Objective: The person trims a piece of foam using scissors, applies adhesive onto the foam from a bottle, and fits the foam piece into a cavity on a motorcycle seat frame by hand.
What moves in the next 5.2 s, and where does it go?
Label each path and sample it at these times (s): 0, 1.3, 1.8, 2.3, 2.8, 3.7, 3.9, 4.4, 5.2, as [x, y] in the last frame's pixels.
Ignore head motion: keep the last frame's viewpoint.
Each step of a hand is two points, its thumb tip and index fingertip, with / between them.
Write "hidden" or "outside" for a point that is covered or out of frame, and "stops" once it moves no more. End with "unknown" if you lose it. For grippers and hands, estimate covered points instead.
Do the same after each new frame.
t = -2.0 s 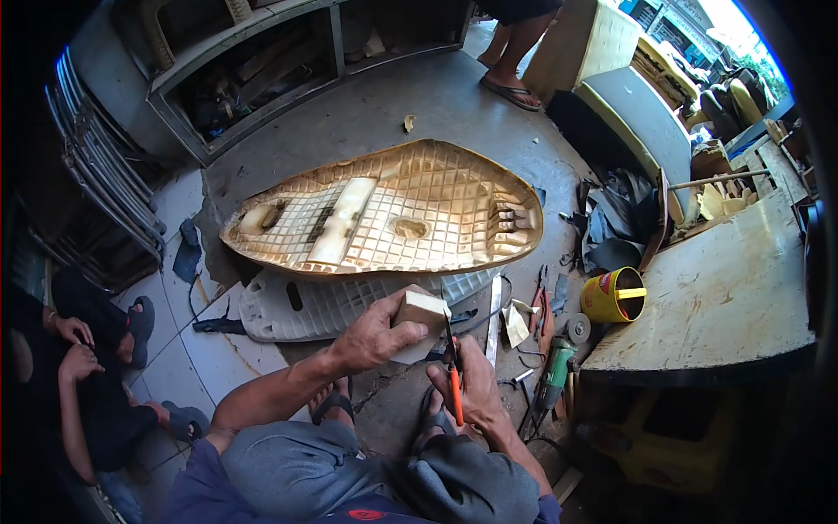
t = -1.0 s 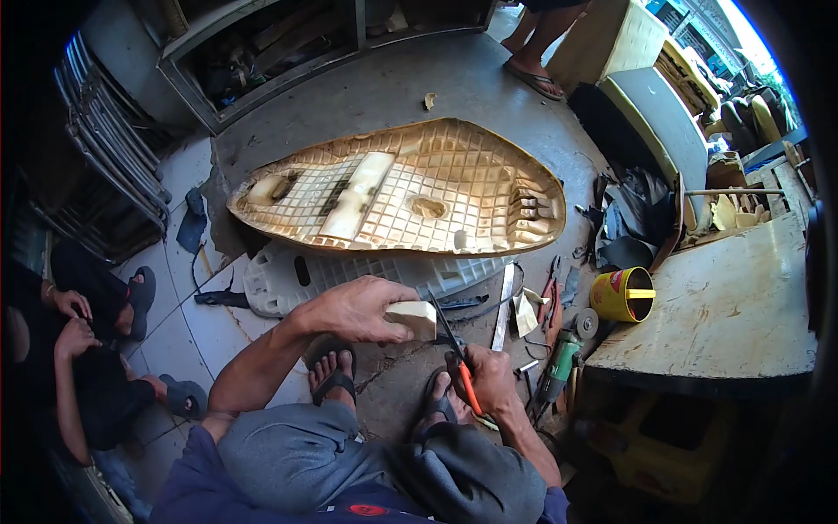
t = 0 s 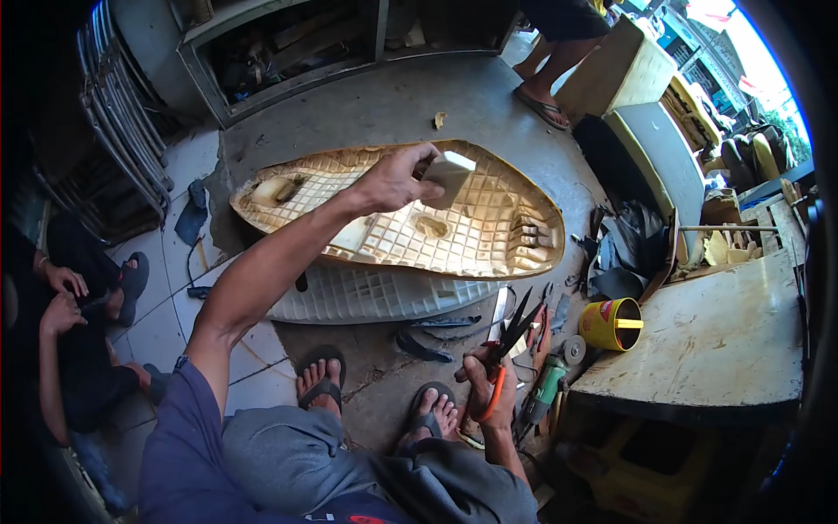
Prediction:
white foam block: [448, 178] [493, 305] [491, 308] [488, 307] [469, 291] [460, 328] [458, 332] [467, 298] [477, 299]
orange-handled scissors: [500, 354] [487, 369] [494, 369] [491, 365] [489, 368] [474, 374] [474, 367] [486, 360] [485, 357]
left hand: [442, 194]/[445, 169] [481, 314]/[487, 290] [481, 314]/[489, 292] [477, 312]/[483, 293] [473, 301]/[478, 275] [455, 342]/[455, 316] [463, 347]/[465, 322] [468, 315]/[473, 283] [474, 305]/[475, 278]
right hand: [466, 360]/[474, 353] [465, 365]/[487, 357] [473, 364]/[479, 365] [473, 361]/[471, 365] [460, 371]/[472, 370] [460, 360]/[480, 363] [459, 368]/[475, 378] [463, 370]/[491, 361] [464, 352]/[488, 355]

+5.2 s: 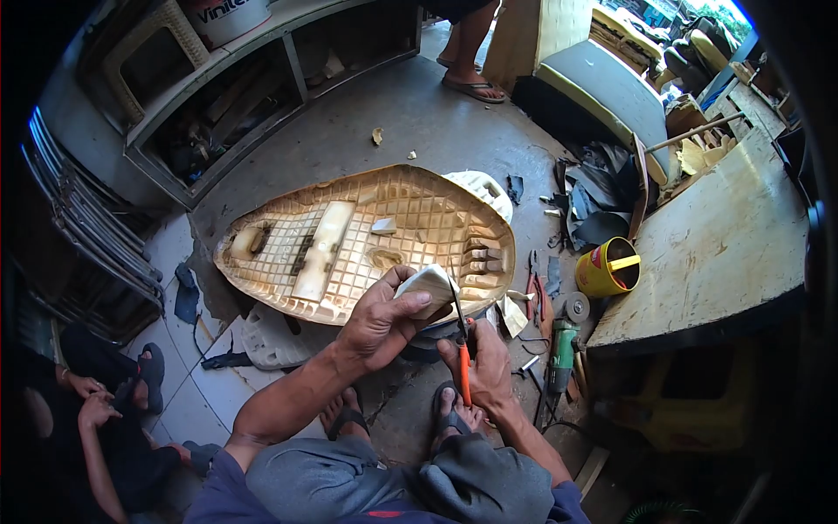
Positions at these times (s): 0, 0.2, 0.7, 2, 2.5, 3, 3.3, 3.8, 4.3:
white foam block: [427, 291] [431, 290] [417, 278] [388, 273] [387, 274] [384, 274] stops
orange-handled scissors: [463, 343] [466, 341] [455, 340] [464, 323] [461, 315] [457, 318] [468, 330] [470, 329] [485, 341]
small foam offcut: [384, 225] [384, 225] [384, 225] [384, 225] [384, 225] [384, 225] [384, 225] [384, 225] [466, 271]
left hand: [424, 297]/[423, 272] [427, 298]/[429, 273] [418, 288]/[423, 261] [379, 275]/[392, 267] [383, 285]/[391, 276] [369, 292]/[385, 274] [364, 291]/[369, 271] [357, 269]/[362, 254] [428, 263]/[421, 245]
right hand: [439, 344]/[468, 341] [441, 342]/[464, 349] [437, 341]/[463, 348] [447, 326]/[467, 338] [443, 322]/[465, 335] [441, 322]/[461, 332] [450, 336]/[464, 350] [450, 336]/[464, 349] [460, 342]/[471, 353]

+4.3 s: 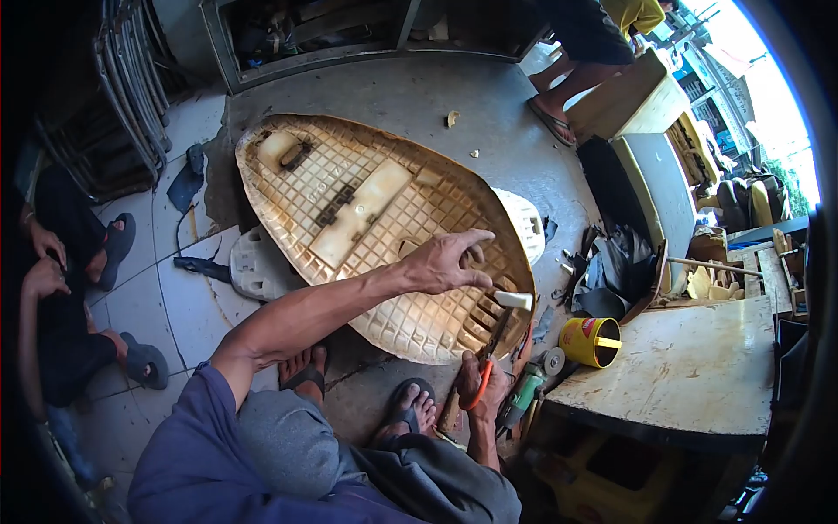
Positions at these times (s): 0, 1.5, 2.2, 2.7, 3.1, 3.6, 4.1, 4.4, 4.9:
white foam block: [417, 256] [417, 256] [418, 263] [416, 262] [449, 273] [490, 316] [482, 323] [465, 271] [476, 282]
orange-handled scissors: [486, 363] [579, 388] [533, 361] [530, 360] [518, 360] [563, 362] [550, 337] [499, 353] [499, 357]
small foam offcut: [513, 300] hidden [418, 372] stops
left hand: [480, 274]/[478, 254] [464, 348]/[468, 335] [407, 261]/[407, 250] [406, 259]/[406, 243] [435, 268]/[437, 252] [464, 311]/[485, 295] [466, 341]/[457, 326] [456, 289]/[465, 258] [457, 295]/[469, 279]
right hand: [464, 355]/[468, 368] [517, 358]/[509, 365] [475, 339]/[499, 341] [478, 336]/[499, 341] [476, 341]/[500, 343] [496, 338]/[508, 324] [492, 318]/[502, 306] [434, 346]/[478, 326] [434, 344]/[481, 329]

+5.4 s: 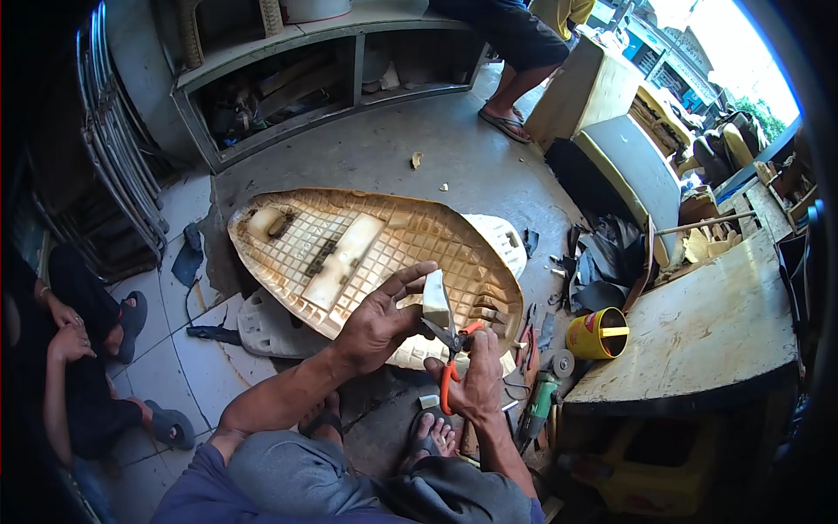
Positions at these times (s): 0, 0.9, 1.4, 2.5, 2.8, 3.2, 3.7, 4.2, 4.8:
white foam block: [436, 300] [430, 304] [432, 305] [422, 326] [427, 323] [422, 325] [415, 335] [429, 339] [439, 341]
orange-handled scissors: [454, 348] [453, 353] [444, 354] [502, 444] [529, 450] [516, 451] stops
plastic bottle of amber glue: hidden hidden hidden [593, 463] [593, 463] hidden hidden hidden [633, 452]
left hand: [424, 309]/[427, 262] [414, 309]/[425, 277] [414, 312]/[428, 276] [413, 327]/[418, 302] [417, 325]/[419, 300] [414, 324]/[414, 303] [407, 335]/[407, 315] [421, 340]/[419, 320] [429, 337]/[432, 321]
right hand: [427, 363]/[466, 337] [437, 356]/[457, 367] [419, 362]/[456, 348] [493, 449]/[497, 450] [522, 463]/[523, 465] [589, 463]/[585, 451] [574, 442]/[574, 447] [566, 449]/[571, 454] [648, 477]/[652, 456]

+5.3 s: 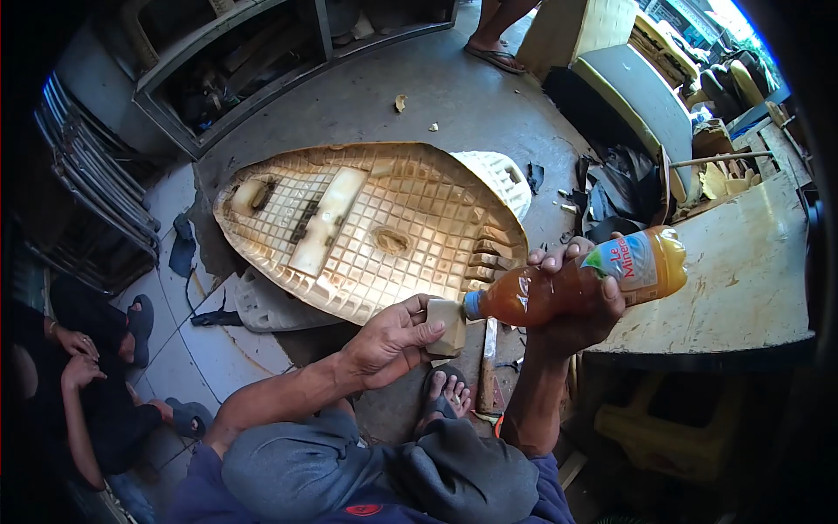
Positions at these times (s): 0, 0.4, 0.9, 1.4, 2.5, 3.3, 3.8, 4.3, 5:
white foam block: [445, 326] [437, 320] [446, 327] [449, 332] [428, 341] [425, 334] [446, 361] hidden hidden
plastic bottle of amber glue: [576, 280] [561, 298] [573, 309] [569, 278] [522, 289] [528, 290] [536, 324] [499, 372] [456, 352]
left hand: [440, 322]/[452, 310] [436, 316]/[443, 302] [441, 319]/[451, 305] [443, 327]/[457, 312] [451, 344]/[445, 331] [456, 337]/[452, 318] [465, 393]/[480, 342] [476, 433]/[500, 415] [460, 377]/[473, 346]
right hand: [615, 291]/[609, 232] [601, 309]/[598, 242] [596, 321]/[600, 249] [620, 270]/[589, 240] [556, 263]/[531, 258] [566, 267]/[536, 264] [566, 296]/[523, 291] [515, 337]/[526, 325] [525, 346]/[535, 343]

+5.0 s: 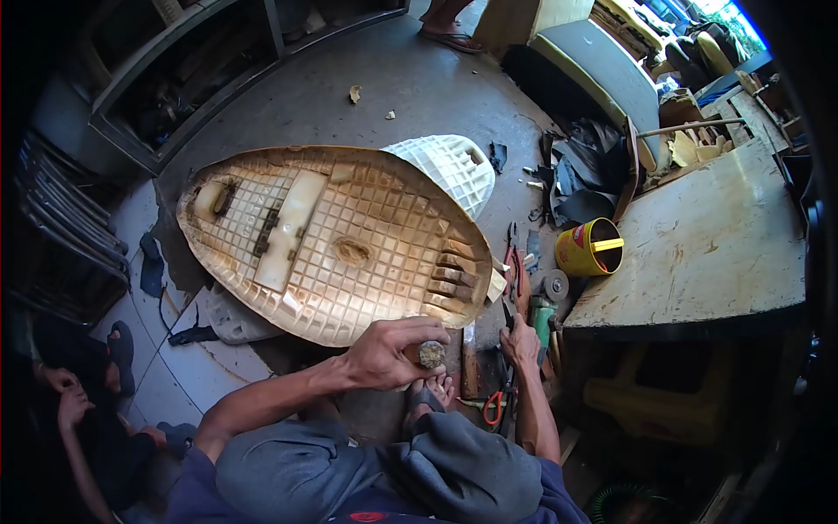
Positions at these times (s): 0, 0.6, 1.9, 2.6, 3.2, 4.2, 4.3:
plastic bottle of amber glue: [427, 351] [445, 349] [449, 344] [436, 339] stops
thin metal pick: [507, 316] [494, 334] hidden [502, 331] [453, 338] hidden hidden
left hand: [437, 372]/[447, 340] [453, 365]/[454, 335] [453, 352]/[460, 331] [450, 356]/[450, 327] [450, 351]/[449, 321] [432, 349]/[447, 330] [431, 348]/[448, 330]
right hand: [502, 329]/[513, 325] [508, 348]/[506, 327] [472, 355]/[481, 352] [503, 337]/[505, 331] [464, 351]/[466, 341] [449, 344]/[449, 367] [449, 345]/[449, 366]

